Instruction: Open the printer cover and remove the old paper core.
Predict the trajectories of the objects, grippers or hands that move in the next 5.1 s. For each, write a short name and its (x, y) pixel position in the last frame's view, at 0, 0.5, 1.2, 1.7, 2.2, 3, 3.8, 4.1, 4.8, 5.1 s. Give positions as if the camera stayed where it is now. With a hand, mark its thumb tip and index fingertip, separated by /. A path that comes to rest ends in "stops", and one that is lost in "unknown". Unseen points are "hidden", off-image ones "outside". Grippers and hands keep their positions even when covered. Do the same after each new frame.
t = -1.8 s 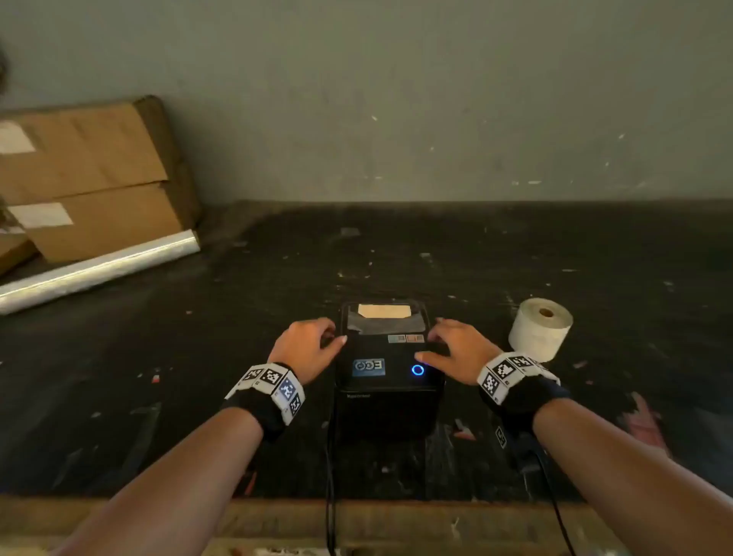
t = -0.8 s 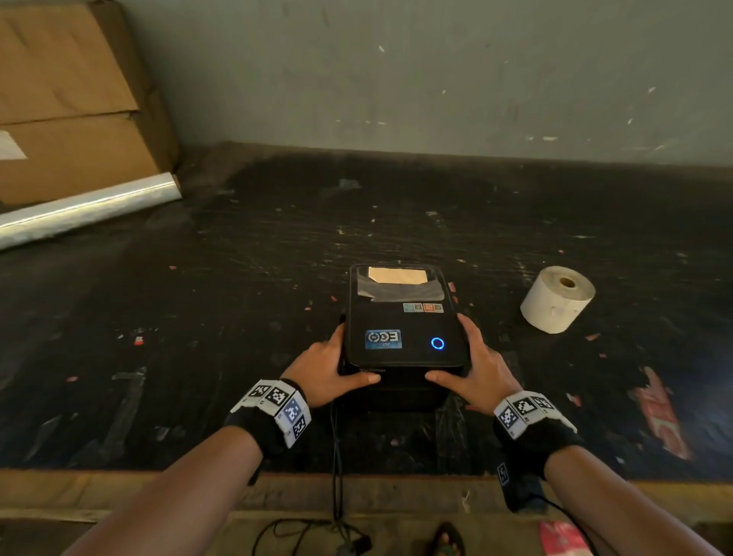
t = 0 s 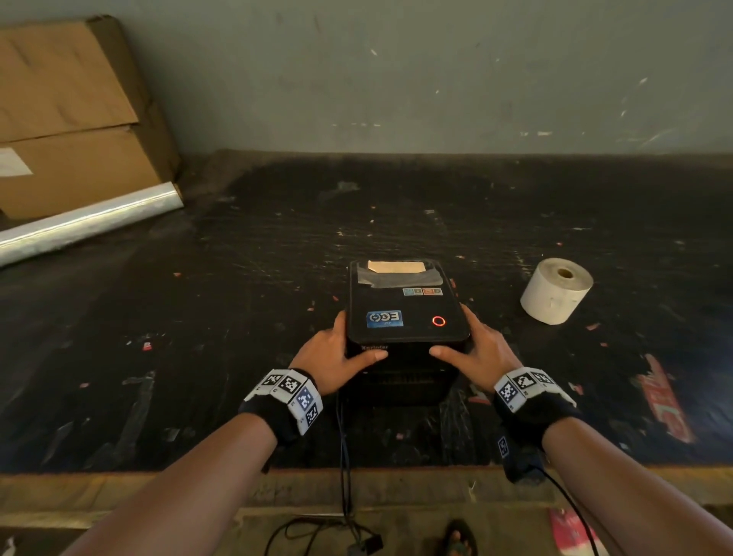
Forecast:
black printer cover: (407, 304) (403, 266) (399, 221) (397, 219) (394, 225) stops
brown cardboard core: hidden (396, 305) (396, 305) (396, 305) (396, 305) (402, 284) (510, 324) (559, 328) (592, 338) (582, 337)
black spindle with end plate: hidden hidden hidden hidden hidden (433, 285) (552, 330) (604, 334) (632, 337) (622, 337)
black detachable end plate: hidden hidden hidden hidden hidden (368, 283) (470, 318) (518, 320) (517, 330) (495, 344)
left hand: (384, 351)/(357, 309) (380, 250)/(353, 267) (371, 207)/(365, 187) (373, 201)/(362, 183) (358, 287)/(356, 275) (367, 276)/(371, 255) (471, 318)/(476, 281) (520, 318)/(512, 285) (523, 332)/(509, 322) (500, 351)/(485, 341)
right hand: (430, 348)/(451, 299) (440, 264)/(462, 239) (423, 224)/(427, 188) (418, 218)/(426, 185) (425, 296)/(426, 279) (441, 288)/(434, 264) (559, 334)/(557, 313) (611, 335)/(604, 320) (635, 337)/(630, 327) (625, 336)/(618, 326)

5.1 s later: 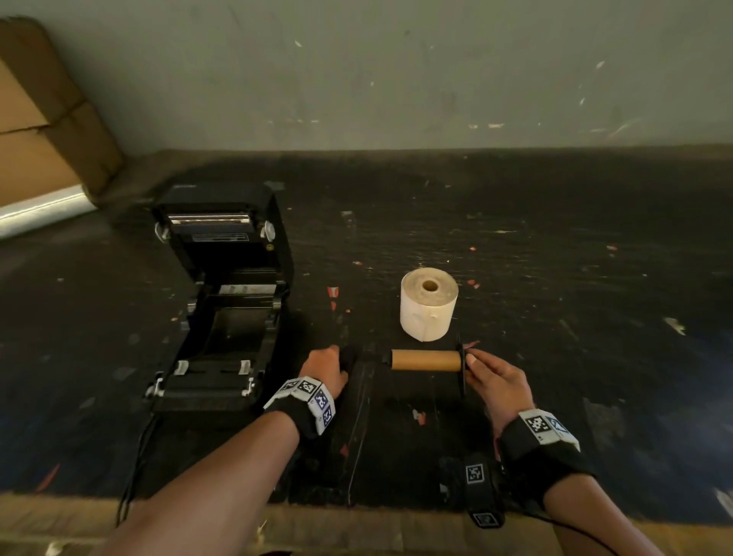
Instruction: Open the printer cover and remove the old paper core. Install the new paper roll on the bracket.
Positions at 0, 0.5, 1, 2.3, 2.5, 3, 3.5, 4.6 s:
brown cardboard core: (426, 360) (425, 345) (392, 349) (397, 360) stops
black spindle with end plate: (459, 362) (456, 349) (472, 368) (453, 382) stops
white paper roll: (428, 304) (428, 304) (428, 304) (425, 305) (423, 305) (437, 295) (448, 280) (420, 298)
small white tape scrap: hidden hidden hidden hidden hidden hidden (462, 271) (463, 290)
left hand: (347, 371)/(339, 359) (403, 349)/(399, 327) (371, 351)/(373, 336) (406, 289)/(407, 278) (405, 283)/(411, 278) (415, 281)/(410, 273) (445, 265)/(432, 253) (429, 279)/(412, 267)
right hand: (468, 361)/(464, 348) (469, 350)/(464, 337) (507, 374)/(500, 363) (429, 293)/(432, 272) (410, 305)/(417, 276) (439, 267)/(455, 258) (474, 254)/(474, 264) (470, 284)/(466, 286)

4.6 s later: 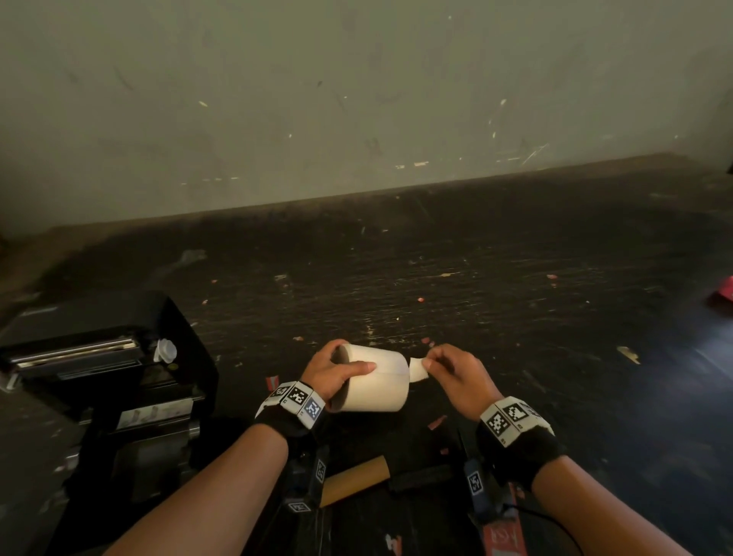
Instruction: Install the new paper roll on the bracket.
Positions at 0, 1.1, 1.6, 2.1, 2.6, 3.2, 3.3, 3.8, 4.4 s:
black spindle with end plate: (429, 477) (429, 477) (442, 480) (459, 460) (470, 347) (457, 335) (455, 337) (451, 352) (420, 375)
white paper roll: (372, 379) (384, 382) (383, 388) (366, 386) (372, 357) (352, 354) (352, 353) (353, 372) (378, 400)
small white tape scrap: (418, 369) (448, 408) stops
left hand: (378, 364)/(357, 344) (385, 371)/(365, 338) (386, 373)/(366, 341) (365, 368)/(347, 348) (360, 339)/(352, 324) (332, 331)/(332, 308) (332, 331)/(330, 309) (331, 348)/(330, 320) (351, 376)/(352, 344)
right hand: (425, 361)/(420, 364) (462, 405)/(468, 404) (460, 460)/(469, 460) (472, 442)/(471, 428) (492, 351)/(495, 335) (487, 341)/(488, 320) (488, 343)/(485, 321) (482, 359)/(478, 340) (429, 373)/(427, 344)

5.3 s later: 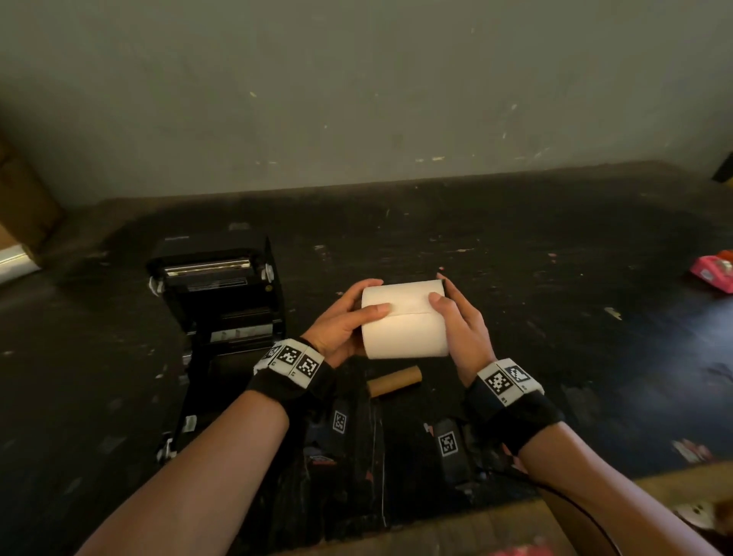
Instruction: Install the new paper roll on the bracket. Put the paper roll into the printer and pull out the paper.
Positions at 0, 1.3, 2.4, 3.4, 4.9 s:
black spindle with end plate: (444, 310) (484, 330) (474, 320) (471, 312) (259, 330)
black detachable end plate: hidden (353, 388) (383, 344) (389, 329) (178, 359)
white paper roll: (404, 320) (446, 341) (435, 334) (431, 327) (221, 344)
left hand: (390, 308)/(387, 285) (354, 405)/(344, 390) (380, 343)/(380, 319) (384, 326)/(389, 303) (186, 344)/(176, 326)
right hand: (428, 296)/(441, 274) (466, 317)/(472, 309) (456, 307)/(458, 299) (452, 300)/(454, 289) (264, 328)/(260, 323)

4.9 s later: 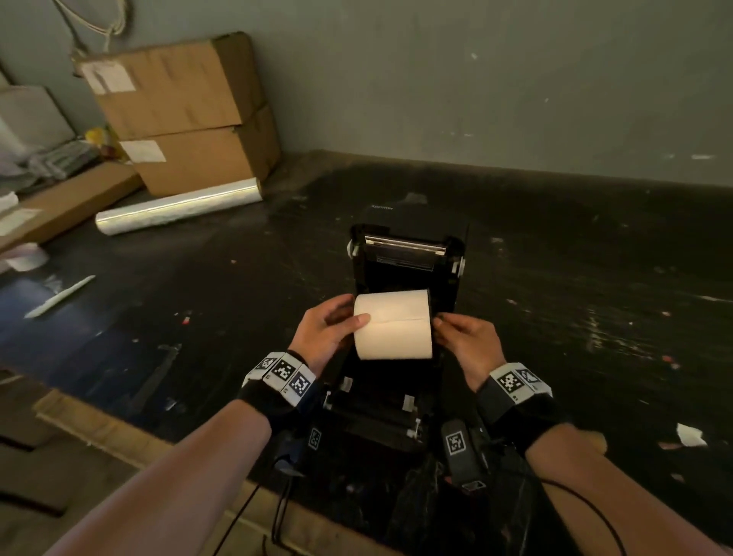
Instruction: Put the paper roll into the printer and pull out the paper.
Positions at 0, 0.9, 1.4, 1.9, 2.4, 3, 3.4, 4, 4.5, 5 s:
black spindle with end plate: (432, 324) (424, 341) (427, 345) (425, 350) hidden hidden hidden hidden hidden hidden
white paper roll: (393, 324) (387, 336) (391, 340) (390, 345) stops
left hand: (366, 315)/(361, 295) (362, 328)/(363, 299) (366, 338)/(363, 304) (366, 346)/(364, 311) (362, 342)/(361, 315) (357, 364)/(357, 352) (354, 370)/(355, 364) (355, 368)/(356, 361) (356, 366)/(352, 367) (356, 363)/(357, 363)
right hand: (436, 323)/(432, 315) (429, 341)/(427, 335) (430, 346)/(427, 338) (427, 336)/(427, 341) (415, 344)/(425, 357) (408, 374)/(408, 382) (409, 378)/(412, 384) (409, 378)/(412, 384) (408, 378)/(413, 383) (407, 382)/(410, 391)

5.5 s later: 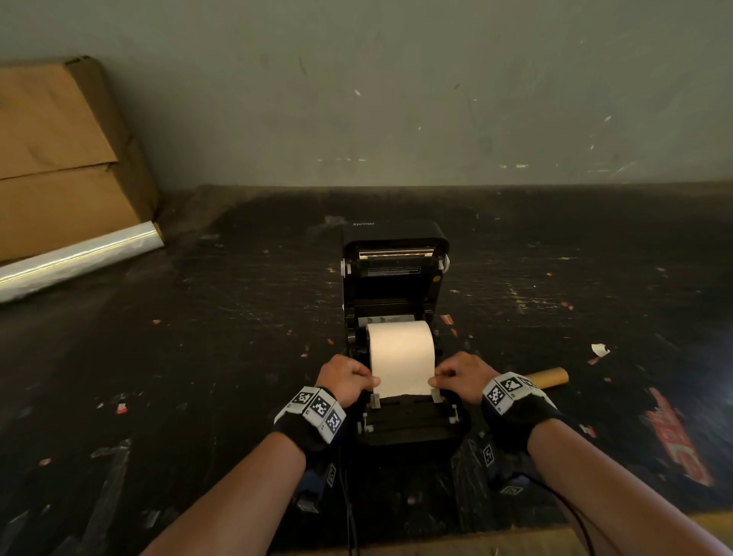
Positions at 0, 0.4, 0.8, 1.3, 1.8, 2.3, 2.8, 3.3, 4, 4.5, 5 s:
white paper roll: (402, 353) (402, 353) (402, 354) (400, 354) (400, 354) (401, 355) (402, 355) (402, 354) (402, 354) (403, 357) (409, 369)
left hand: (378, 376)/(374, 377) (380, 378)/(374, 377) (381, 377)/(376, 379) (378, 382)/(373, 382) (378, 380)/(373, 378) (379, 380)/(372, 379) (379, 380)/(373, 378) (399, 392)/(395, 380) (402, 424)/(402, 411) (397, 428)/(397, 426) (398, 468)/(397, 463)
right hand: (429, 378)/(432, 388) (428, 382)/(431, 388) (427, 381)/(429, 389) (428, 380)/(427, 383) (429, 383)/(434, 384) (428, 384)/(433, 387) (425, 382)/(429, 382) (432, 407)/(424, 398) (436, 410)/(434, 416) (437, 424)/(435, 419) (451, 462)/(445, 457)

